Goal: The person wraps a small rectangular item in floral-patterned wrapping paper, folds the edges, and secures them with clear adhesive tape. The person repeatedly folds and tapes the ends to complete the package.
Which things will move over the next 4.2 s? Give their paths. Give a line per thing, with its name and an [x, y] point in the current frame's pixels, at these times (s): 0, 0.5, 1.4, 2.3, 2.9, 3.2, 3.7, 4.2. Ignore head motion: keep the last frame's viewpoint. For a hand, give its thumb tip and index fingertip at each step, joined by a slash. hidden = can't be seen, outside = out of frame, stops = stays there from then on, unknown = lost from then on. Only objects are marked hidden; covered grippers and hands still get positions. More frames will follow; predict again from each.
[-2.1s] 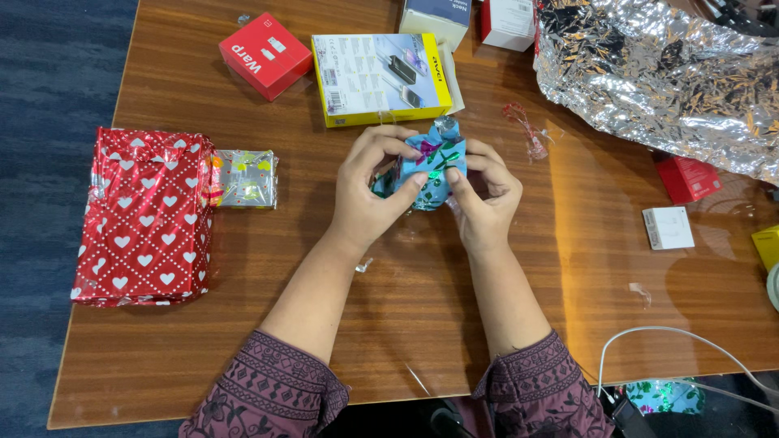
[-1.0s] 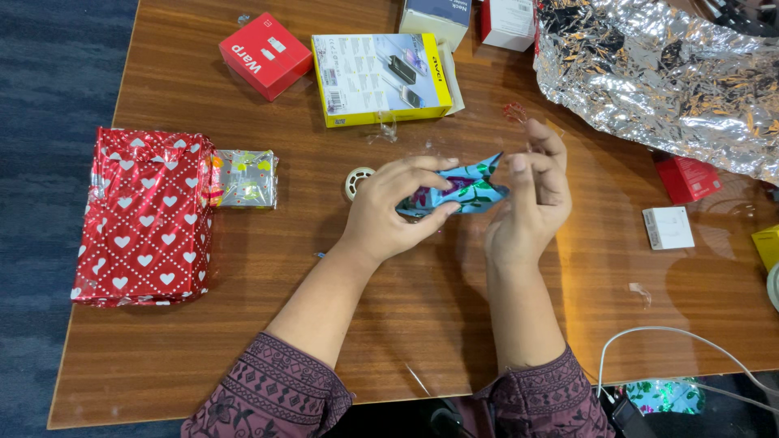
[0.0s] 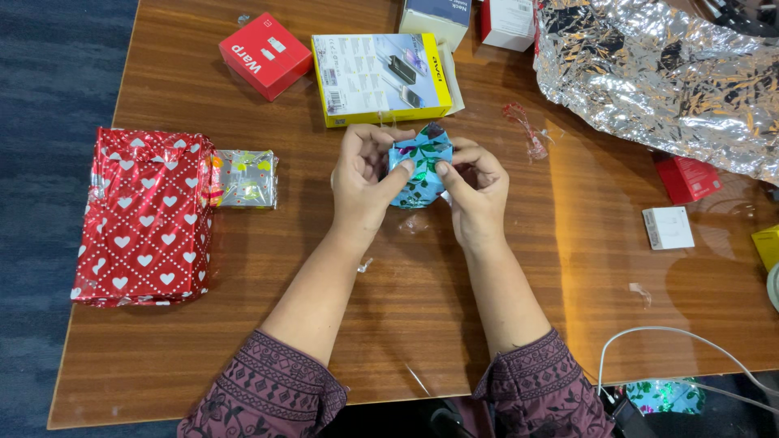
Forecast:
small box wrapped in blue floral paper: [420, 168] [422, 169] [425, 175] [424, 175] [425, 179] [423, 183] stops
left hand: [410, 164]/[388, 145] [424, 160]/[415, 153] [421, 172]/[412, 141] [420, 169]/[414, 157] [415, 175]/[406, 141] [414, 174]/[417, 160] [416, 170]/[420, 159] [418, 168]/[425, 157]
right hand: [441, 169]/[448, 163] [443, 168]/[444, 160] [440, 170]/[444, 144] [442, 168]/[439, 153] [436, 169]/[439, 152] [436, 175]/[442, 164] stops

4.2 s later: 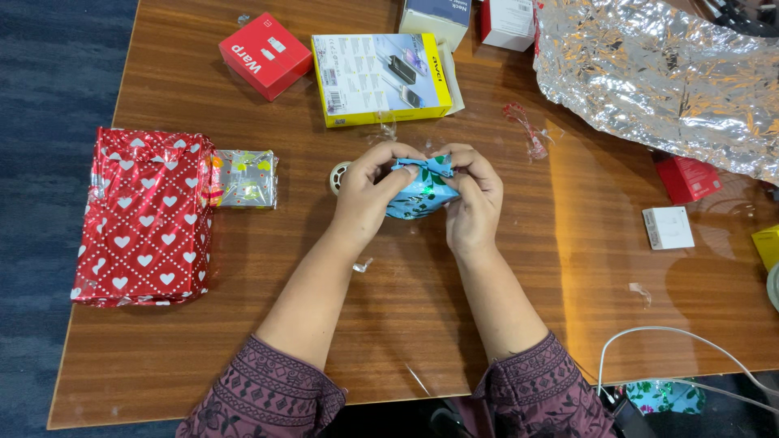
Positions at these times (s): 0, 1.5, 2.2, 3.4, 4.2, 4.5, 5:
left hand: [419, 169]/[426, 157] [409, 180]/[417, 179] [420, 181]/[428, 152] [413, 175]/[421, 175] [434, 186]/[424, 165] [429, 179]/[423, 169] [428, 185]/[426, 174]
right hand: [450, 181]/[446, 170] [441, 181]/[448, 188] [440, 190]/[436, 163] [453, 177]/[452, 177] [439, 179]/[470, 159] [438, 176]/[469, 159] [439, 183]/[438, 176]

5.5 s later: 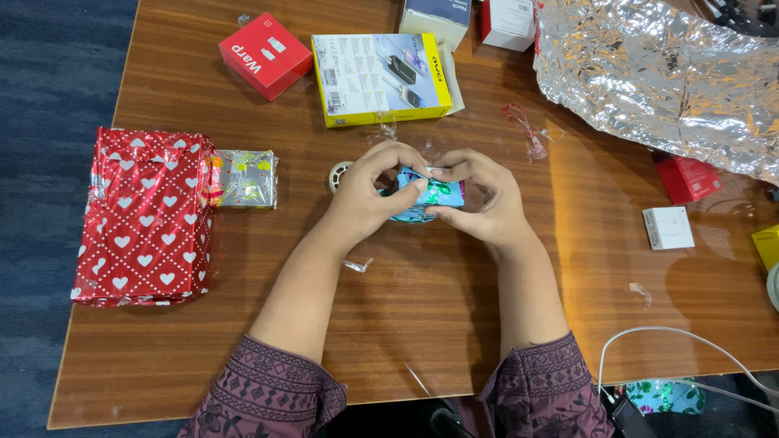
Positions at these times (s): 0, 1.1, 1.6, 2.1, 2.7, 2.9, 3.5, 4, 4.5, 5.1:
small box wrapped in blue floral paper: [428, 192] [426, 187] [317, 112] [351, 116] [371, 111] [377, 116] [389, 119] [417, 149] [411, 151] [408, 147]
roll of clear tape: [343, 178] [343, 178] [343, 178] [343, 178] [361, 201] [363, 211] [369, 212] [425, 208] [442, 208] [436, 211]
left hand: [422, 187]/[422, 174] [422, 206]/[421, 174] [317, 114]/[277, 99] [355, 118]/[321, 100] [380, 137]/[359, 121] [386, 135]/[371, 116] [393, 137]/[390, 113] [404, 172]/[413, 155] [423, 203]/[434, 193] [414, 192]/[426, 178]
right hand: [429, 216]/[438, 185] [429, 197]/[437, 177] [416, 187]/[418, 173] [373, 191]/[376, 181] [382, 206]/[382, 200] [384, 208]/[384, 205] [399, 233]/[399, 225] [435, 211]/[443, 194] [462, 206]/[472, 194] [461, 215]/[474, 202]

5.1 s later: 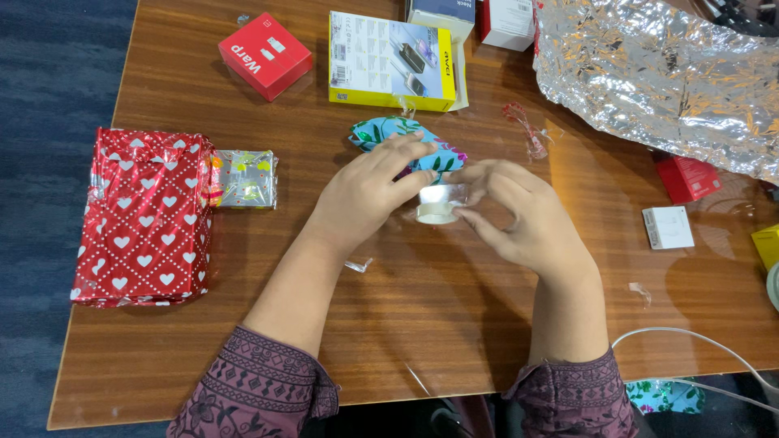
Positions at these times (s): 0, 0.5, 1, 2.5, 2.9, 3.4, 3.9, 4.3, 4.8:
small box wrapped in blue floral paper: [409, 146] [414, 142] [418, 146] [430, 148] [431, 153] [453, 180] [466, 155] [451, 162] [451, 170]
roll of clear tape: [438, 211] [450, 219] [450, 212] [481, 221] [486, 221] [466, 173] [429, 160] [421, 172] [422, 173]
left hand: [415, 192]/[426, 178] [426, 203]/[433, 186] [434, 209]/[440, 199] [445, 215]/[447, 211] [445, 217]/[451, 211] [435, 203]/[442, 183] [438, 187]/[408, 160] [422, 179]/[413, 173] [422, 182]/[406, 144]
right hand: [462, 215]/[475, 202] [464, 206]/[479, 195] [466, 201]/[479, 186] [474, 192]/[478, 179] [474, 188]/[483, 172] [463, 226]/[456, 164] [438, 187]/[458, 153] [443, 192]/[466, 146] [438, 189]/[470, 151]

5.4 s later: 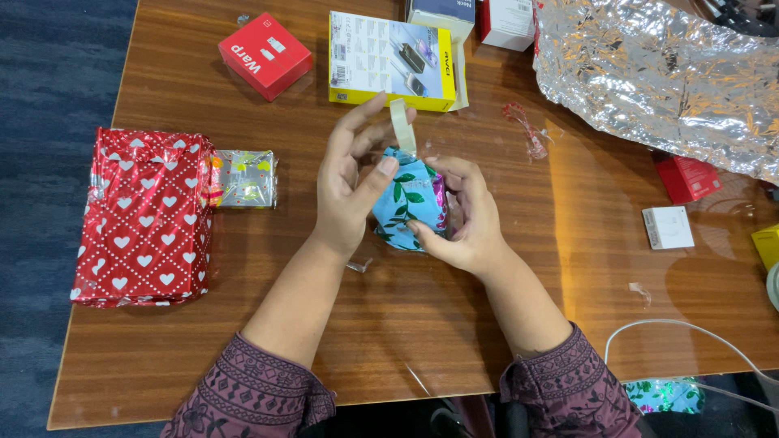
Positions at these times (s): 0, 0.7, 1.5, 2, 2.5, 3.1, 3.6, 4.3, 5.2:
small box wrapped in blue floral paper: [409, 201] [422, 197] [423, 199] [425, 200] [426, 201] [424, 201] [424, 201] [425, 162] [421, 161]
roll of clear tape: [403, 127] [418, 135] [419, 148] [421, 149] [432, 147] [438, 148] [435, 162] [468, 161] [473, 180]
left hand: [399, 167]/[380, 98] [428, 187]/[405, 113] [414, 184]/[420, 177] [425, 189]/[408, 169] [427, 187]/[417, 179] [417, 183]/[418, 173] [416, 199]/[413, 178] [420, 190]/[429, 175] [419, 186]/[415, 168]
right hand: [411, 226]/[434, 162] [438, 188]/[438, 175] [441, 183]/[445, 175] [439, 186]/[456, 173] [451, 186]/[456, 170] [439, 221]/[447, 175] [435, 208]/[445, 179] [463, 178]/[471, 171] [477, 187]/[480, 184]

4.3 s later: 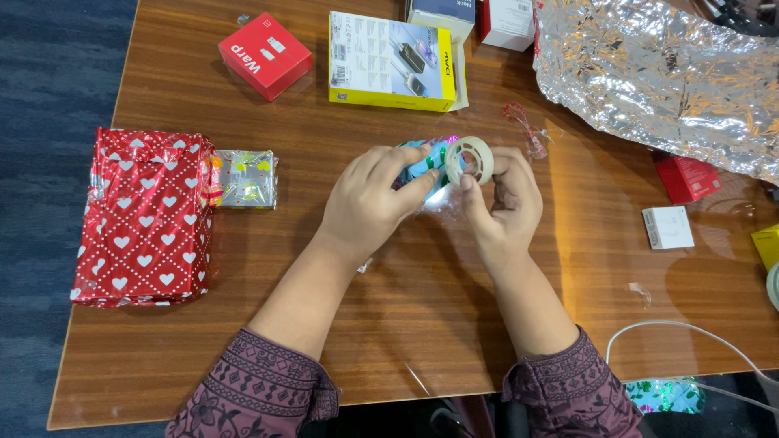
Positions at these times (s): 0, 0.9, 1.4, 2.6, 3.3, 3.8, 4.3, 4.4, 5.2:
small box wrapped in blue floral paper: [426, 163] [421, 162] [425, 167] [420, 165] [415, 161] [410, 164] stops
roll of clear tape: [469, 162] [474, 181] [484, 183] [473, 183] [461, 188] [453, 186] [433, 201] [430, 203] [422, 197]
left hand: [421, 191]/[430, 176] [419, 187]/[415, 169] [421, 194]/[421, 179] [420, 190]/[422, 149] [420, 184]/[424, 158] [414, 178]/[420, 154] [426, 180]/[410, 161] [427, 177]/[409, 161] [426, 200]/[415, 156]
right hand: [464, 179]/[472, 172] [477, 188]/[481, 185] [487, 187]/[492, 185] [478, 190]/[481, 185] [464, 194]/[469, 190] [457, 193]/[463, 191] [429, 203]/[441, 203] [424, 207]/[437, 207] [463, 176]/[464, 160]

